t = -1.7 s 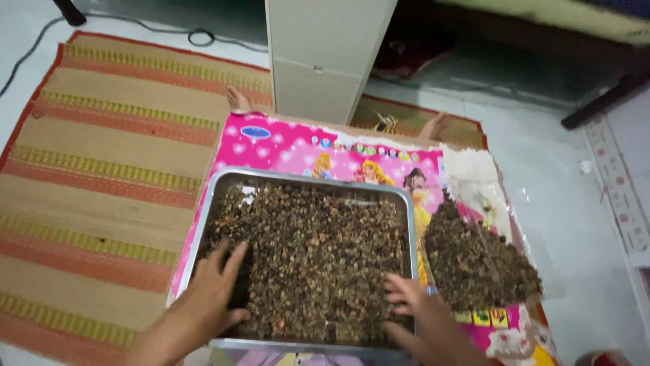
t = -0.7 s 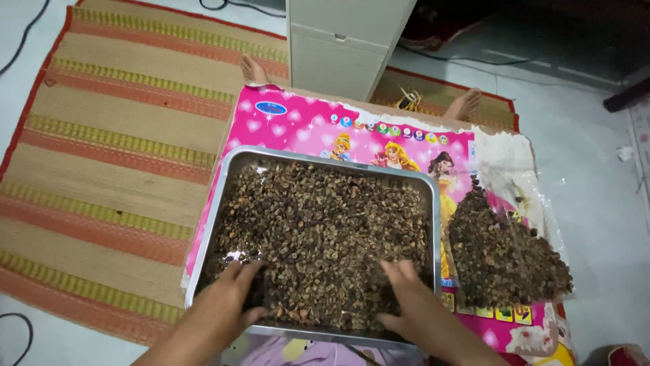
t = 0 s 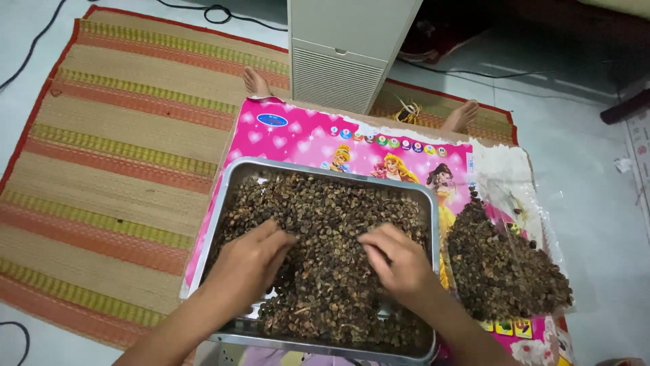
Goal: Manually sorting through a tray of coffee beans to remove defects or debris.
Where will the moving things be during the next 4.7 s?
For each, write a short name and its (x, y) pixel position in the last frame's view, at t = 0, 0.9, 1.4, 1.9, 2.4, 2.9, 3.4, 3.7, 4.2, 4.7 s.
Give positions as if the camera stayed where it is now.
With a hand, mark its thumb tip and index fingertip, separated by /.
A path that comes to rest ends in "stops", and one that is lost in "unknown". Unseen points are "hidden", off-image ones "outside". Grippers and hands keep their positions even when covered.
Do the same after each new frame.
left hand: (285, 251)/(291, 244) (310, 230)/(317, 222) (310, 242)/(316, 231) (318, 235)/(330, 226) (303, 217)/(306, 210) (291, 200)/(297, 216) (309, 234)/(307, 231) (294, 206)/(305, 215) (302, 205)/(306, 203) (333, 195)/(325, 195)
right hand: (367, 250)/(358, 240) (370, 247)/(359, 240) (353, 273)/(341, 263) (364, 243)/(353, 236) (358, 223)/(346, 218) (348, 234)/(335, 225) (341, 238)/(334, 229) (370, 208)/(361, 195) (338, 221)/(334, 214) (375, 195)/(365, 187)

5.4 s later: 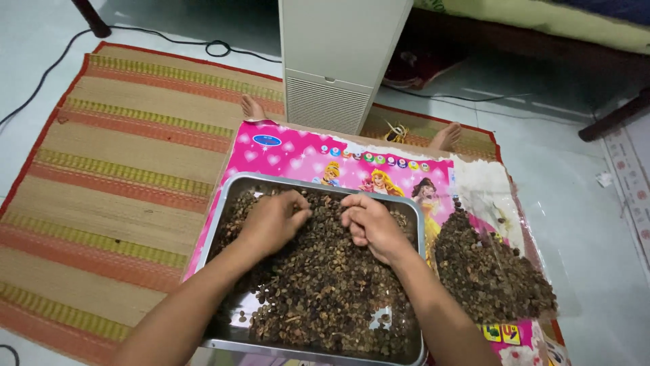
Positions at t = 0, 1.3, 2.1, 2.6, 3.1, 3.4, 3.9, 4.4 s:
left hand: (305, 213)/(300, 215) (293, 193)/(294, 200) (285, 197)/(285, 195) (290, 209)/(291, 209) (301, 219)/(304, 216) (309, 252)/(311, 252) (288, 304)/(290, 291) (303, 303)/(300, 296)
right hand: (351, 207)/(342, 205) (319, 203)/(318, 201) (334, 199)/(333, 198) (359, 176)/(355, 170) (397, 202)/(388, 200) (363, 250)/(360, 247) (390, 224)/(381, 232) (360, 269)/(352, 261)

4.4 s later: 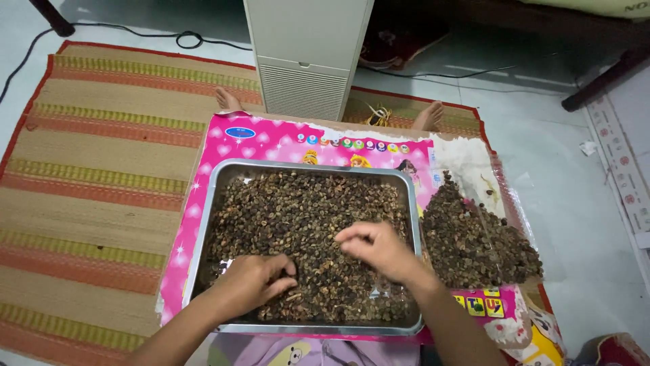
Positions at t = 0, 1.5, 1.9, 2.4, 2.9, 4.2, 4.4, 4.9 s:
left hand: (290, 285)/(287, 278) (302, 261)/(299, 255) (306, 249)/(302, 253) (427, 263)/(423, 257) (276, 228)/(279, 217) (261, 201)/(265, 226) (275, 221)/(277, 225) (281, 231)/(286, 224)
right hand: (345, 247)/(337, 240) (325, 258)/(317, 250) (338, 244)/(336, 246) (409, 227)/(398, 215) (454, 219)/(461, 199) (327, 227)/(319, 220) (315, 238)/(309, 233) (313, 239)/(313, 228)

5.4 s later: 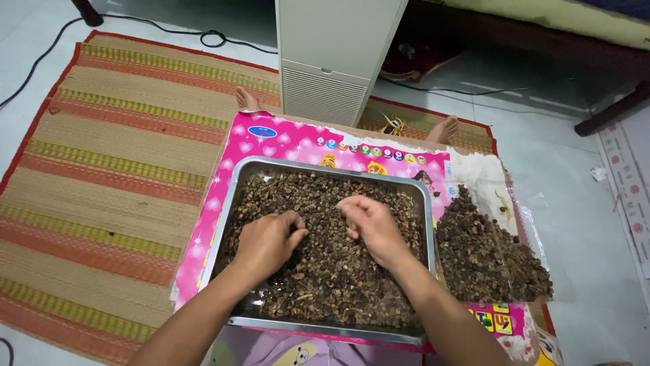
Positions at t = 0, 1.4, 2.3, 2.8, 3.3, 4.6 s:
left hand: (300, 236)/(296, 232) (316, 222)/(311, 222) (305, 209)/(304, 203) (292, 192)/(296, 203) (285, 212)/(279, 211) (284, 221)/(285, 221)
right hand: (342, 210)/(337, 205) (353, 200)/(349, 211) (347, 199)/(347, 201) (326, 212)/(322, 205) (347, 192)/(343, 192) (308, 226)/(305, 223)

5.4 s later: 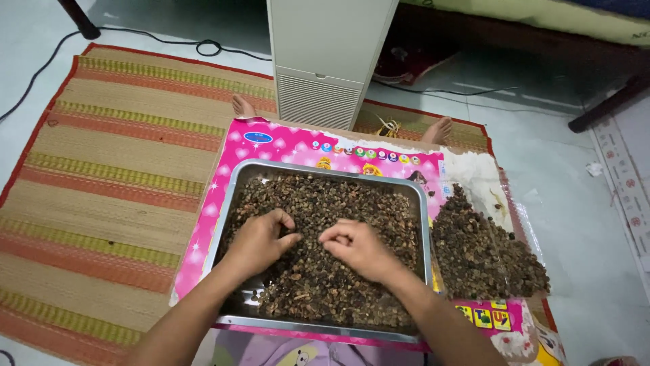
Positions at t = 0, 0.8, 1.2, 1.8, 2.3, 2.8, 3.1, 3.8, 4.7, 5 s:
handful of dark coffee beans: hidden hidden hidden (366, 245) hidden hidden hidden (371, 259) hidden hidden
left hand: (291, 236)/(286, 233) (271, 201)/(264, 228) (303, 242)/(301, 249) (309, 252)/(307, 251) (282, 220)/(281, 235) (314, 276)/(313, 270) (311, 274)/(312, 272) (317, 286)/(319, 280) (320, 268)/(313, 280) (320, 298)/(320, 280)
right hand: (328, 245)/(321, 243) (346, 232)/(337, 238) (323, 265)/(321, 260) (359, 228)/(352, 229) (337, 272)/(338, 271) (340, 273)/(337, 274) (338, 277)/(336, 278) (371, 247)/(361, 250) (367, 262)/(362, 264) (381, 263)/(372, 267)

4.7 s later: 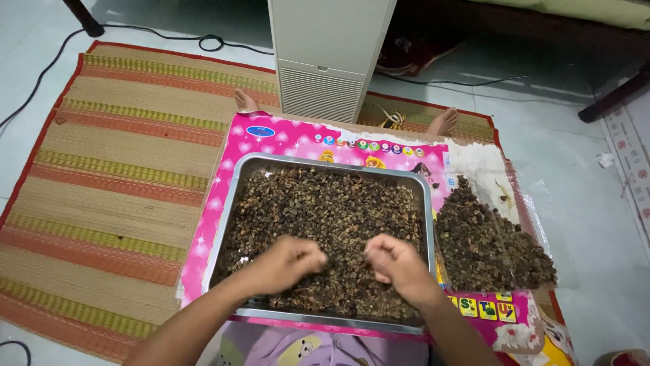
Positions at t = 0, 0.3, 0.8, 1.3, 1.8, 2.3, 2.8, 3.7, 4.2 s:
handful of dark coffee beans: hidden hidden hidden hidden hidden (361, 279) (386, 266) hidden hidden
left hand: (322, 260)/(315, 272) (322, 290)/(322, 272) (321, 287)/(323, 268) (334, 277)/(324, 270) (329, 276)/(327, 265) (320, 237)/(318, 258) (379, 288)/(380, 281) (287, 175)/(294, 172) (326, 172)/(333, 174)
right hand: (370, 254)/(365, 256) (384, 255)/(375, 259) (360, 274)/(355, 263) (349, 277)/(349, 271) (360, 257)/(353, 261) (352, 259)/(343, 260) (404, 251)/(387, 238) (371, 182)/(361, 173) (364, 178)/(362, 174)

